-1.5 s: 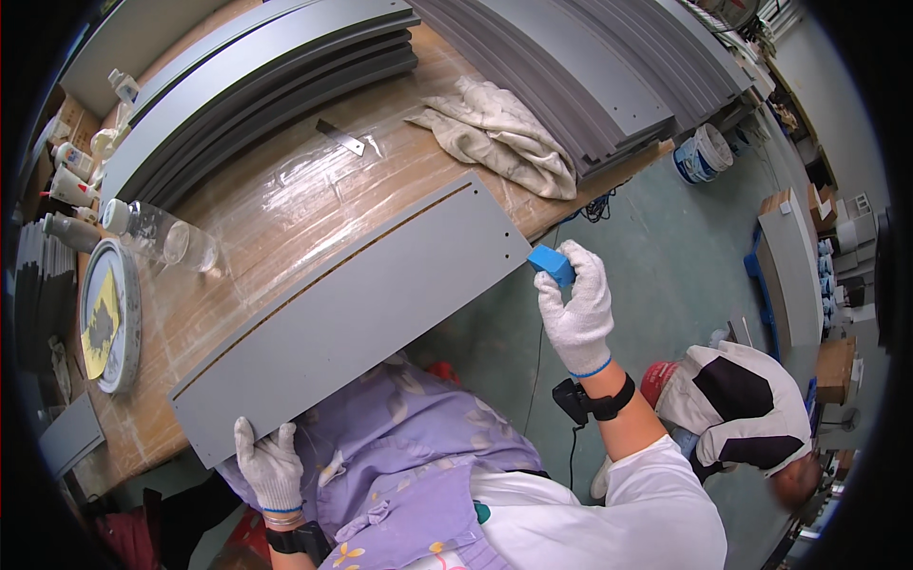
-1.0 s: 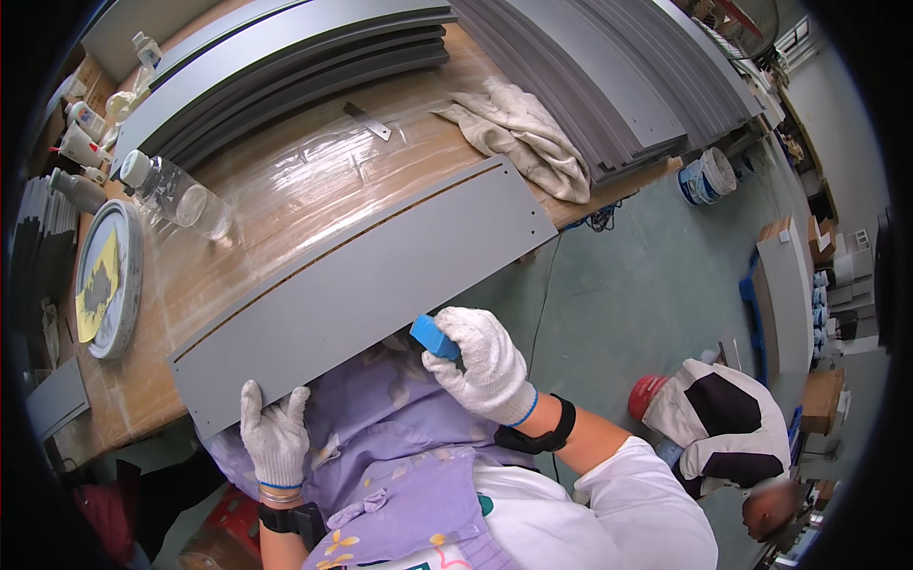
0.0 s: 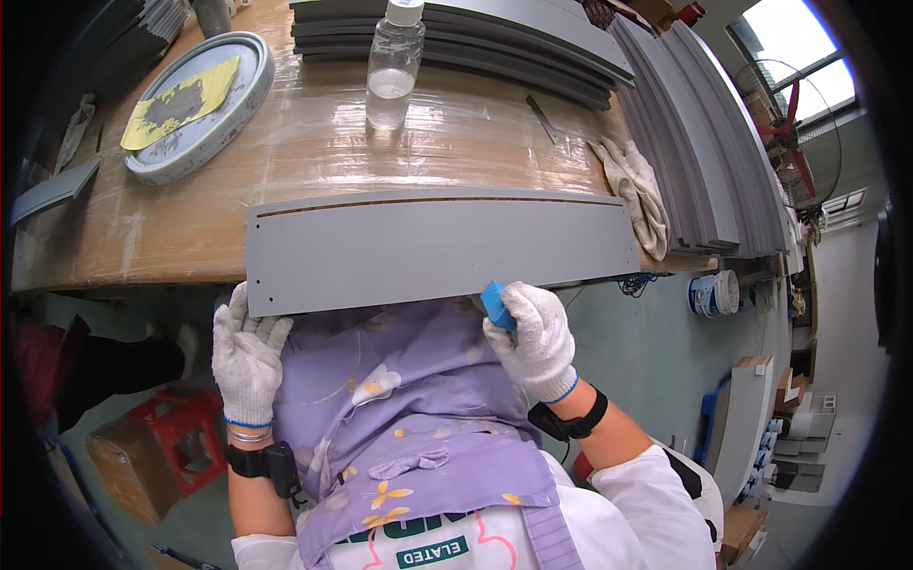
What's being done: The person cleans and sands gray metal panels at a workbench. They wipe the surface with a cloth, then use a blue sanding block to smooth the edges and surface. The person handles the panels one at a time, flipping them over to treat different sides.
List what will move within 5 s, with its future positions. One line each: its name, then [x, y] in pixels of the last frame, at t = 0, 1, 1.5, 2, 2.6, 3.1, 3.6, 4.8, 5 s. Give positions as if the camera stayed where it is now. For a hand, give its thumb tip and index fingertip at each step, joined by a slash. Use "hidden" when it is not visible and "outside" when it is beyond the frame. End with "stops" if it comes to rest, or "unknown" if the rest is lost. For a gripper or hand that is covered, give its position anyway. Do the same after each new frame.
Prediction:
long gray panel: [445, 247] [382, 247] [364, 252] [350, 258] [378, 251] [445, 244] [451, 247] [414, 233] [393, 244]
blue sanding block: [496, 305] [353, 322] [265, 330] [272, 329] [261, 328] [557, 297] [606, 288] [402, 249] [250, 146]
left hand: [216, 313]/[244, 285] [219, 315]/[262, 291] [215, 317]/[263, 286] [217, 313]/[267, 278] [211, 317]/[261, 281] [198, 319]/[244, 284] [187, 315]/[226, 283] [207, 320]/[252, 286] [207, 324]/[257, 289]
right hand: [491, 323]/[506, 294] [383, 339]/[351, 307] [301, 347]/[257, 316] [304, 344]/[265, 308] [297, 343]/[254, 311] [551, 309]/[569, 285] [590, 299]/[618, 279] [419, 266]/[405, 213] [262, 168]/[253, 129]

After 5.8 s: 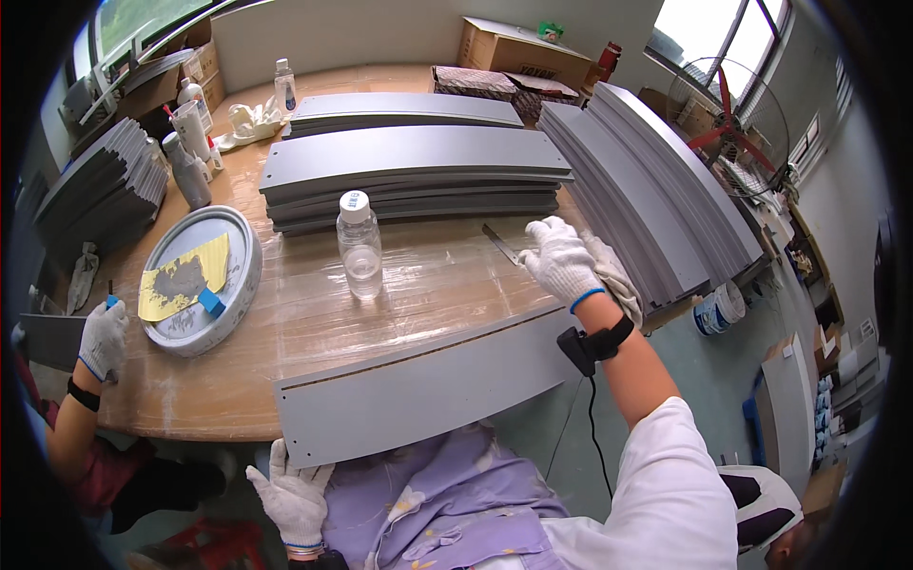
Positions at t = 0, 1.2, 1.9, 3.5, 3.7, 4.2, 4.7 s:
long gray panel: [435, 382] [459, 360] [429, 381] [450, 379] [454, 373] [450, 388] [447, 387]
stained white cloth: [611, 274] [450, 403] [484, 394] [585, 299] [614, 285] [510, 317] [568, 292]
left hand: [246, 468]/[280, 445] [283, 419]/[267, 390] [286, 417]/[277, 392] [284, 429]/[257, 396] [285, 427]/[256, 396] [290, 427]/[264, 397] [295, 426]/[273, 400]
right hand: [521, 253]/[533, 233] [455, 437]/[430, 420] [497, 415]/[469, 399] [591, 306]/[589, 287] [614, 285]/[614, 270] [509, 319]/[517, 306] [558, 289]/[565, 274]

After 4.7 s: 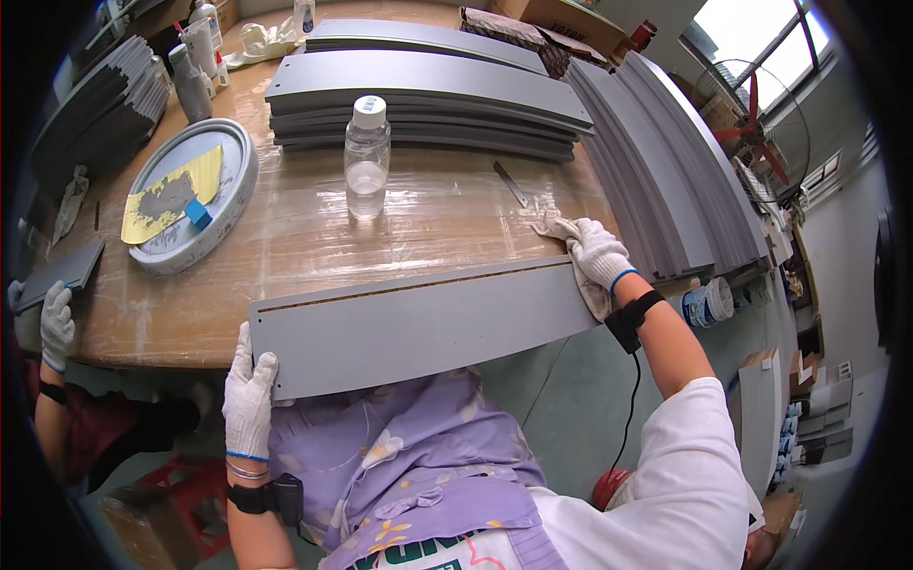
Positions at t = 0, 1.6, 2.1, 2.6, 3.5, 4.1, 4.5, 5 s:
long gray panel: [435, 326] [395, 354] [403, 362] [429, 313] [437, 328] [453, 324] [519, 284] [470, 259]
stained white cloth: [571, 245] [213, 316] [234, 312] [276, 284] [491, 285] [567, 176] [532, 203] [532, 203]
left hand: [269, 355]/[249, 327] [285, 353]/[283, 335] [309, 378]/[315, 361] [300, 391]/[307, 385] [248, 380]/[257, 374] [320, 394]/[327, 348] [318, 349]/[330, 310] [252, 295]/[235, 279]
right hand: [561, 241]/[569, 228] [213, 328]/[206, 307] [239, 324]/[233, 307] [280, 290]/[277, 270] [510, 296]/[503, 272] [571, 181]/[580, 149] [400, 356]/[389, 285] [601, 204]/[604, 199]

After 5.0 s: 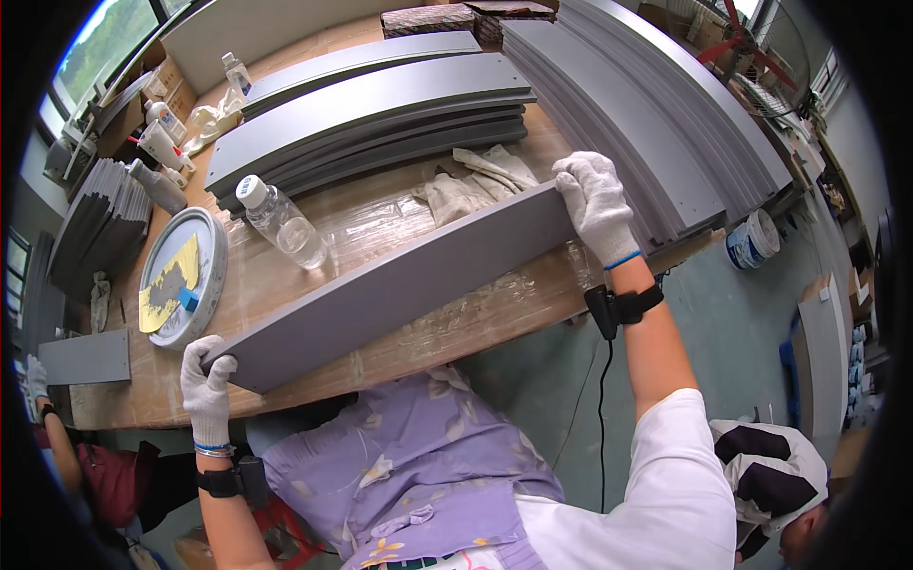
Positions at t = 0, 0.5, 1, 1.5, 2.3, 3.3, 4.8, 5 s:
long gray panel: [399, 288] [408, 334] [388, 371] [346, 393] [337, 394] [306, 399] [293, 421] [298, 422]
blue sanding block: [187, 299] [187, 299] [187, 299] [187, 299] [187, 299] [185, 295] [218, 418] [219, 425]
left hand: [227, 359]/[220, 346] [232, 394]/[246, 388] [231, 428]/[260, 405] [218, 440]/[269, 395] [217, 434]/[244, 399] [287, 435]/[295, 415] [275, 438]/[287, 410] [278, 438]/[288, 407]
right hand: [558, 177]/[562, 170] [562, 205]/[574, 190] [423, 344]/[438, 285] [281, 404]/[266, 350] [480, 377]/[472, 383] [189, 308]/[193, 281] [225, 413]/[206, 412] [225, 423]/[209, 420]

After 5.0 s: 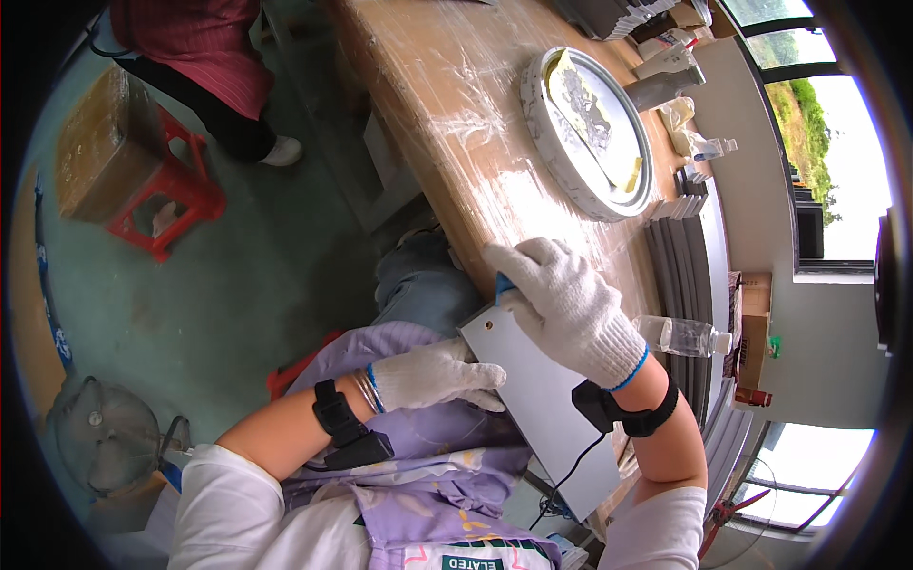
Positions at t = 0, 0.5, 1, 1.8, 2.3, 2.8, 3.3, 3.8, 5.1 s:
long gray panel: [553, 413] [551, 423] [551, 408] [560, 394] [563, 412] [554, 419] [541, 418] [544, 425] [523, 418]
blue sanding block: [504, 285] [473, 307] [499, 292] [568, 258] [622, 431] [619, 426] [570, 251] [625, 465] [625, 480]
left hand: [501, 373]/[516, 352] [501, 376]/[511, 347] [499, 368]/[513, 356] [483, 369]/[501, 354] [484, 361]/[496, 351] [512, 404]/[523, 408] [511, 408]/[513, 412] [502, 390]/[512, 400] [485, 369]/[497, 376]
right hand: [512, 300]/[499, 254] [486, 326]/[457, 273] [518, 302]/[496, 261] [574, 265]/[573, 229] [624, 432]/[631, 408] [612, 433]/[631, 408] [568, 270]/[576, 250] [623, 467]/[637, 451] [623, 480]/[639, 467]

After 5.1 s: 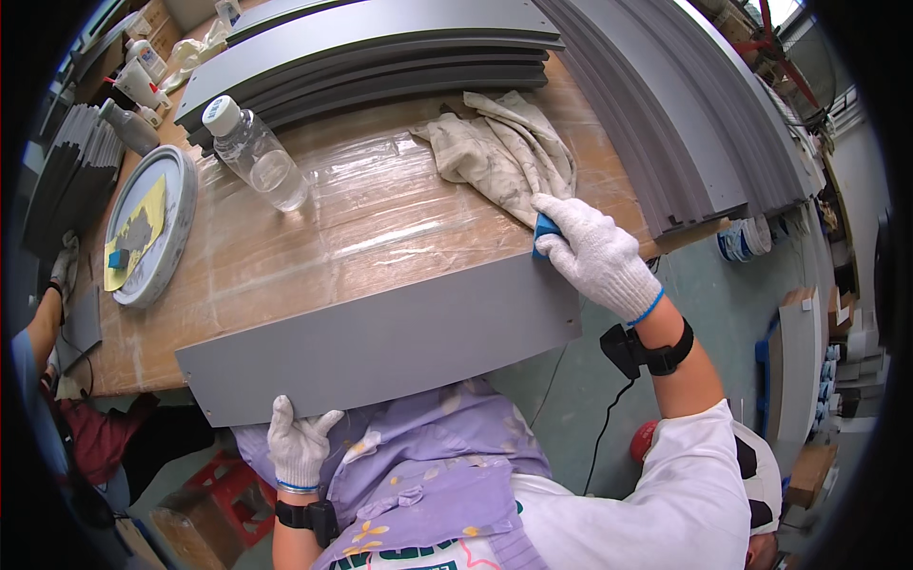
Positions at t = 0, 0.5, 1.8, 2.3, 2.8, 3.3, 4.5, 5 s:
long gray panel: [388, 342] [375, 348] [395, 333] [397, 332] [398, 332] [414, 312] stops
blue sanding block: [545, 235] [511, 242] [588, 231] [588, 276] [587, 278] [614, 339] [571, 343] [622, 318]
left hand: [275, 397]/[290, 384] [280, 400]/[296, 387] [264, 398]/[278, 381] [262, 399]/[278, 380] [259, 397]/[274, 380] [268, 385]/[288, 371] [281, 386]/[298, 372] [287, 382]/[304, 371]
right hand: [547, 236]/[542, 195] [513, 248]/[504, 204] [589, 235]/[596, 200] [589, 286]/[594, 248] [588, 289]/[595, 252] [600, 356]/[626, 324] [561, 352]/[590, 327] [603, 328]/[634, 305]

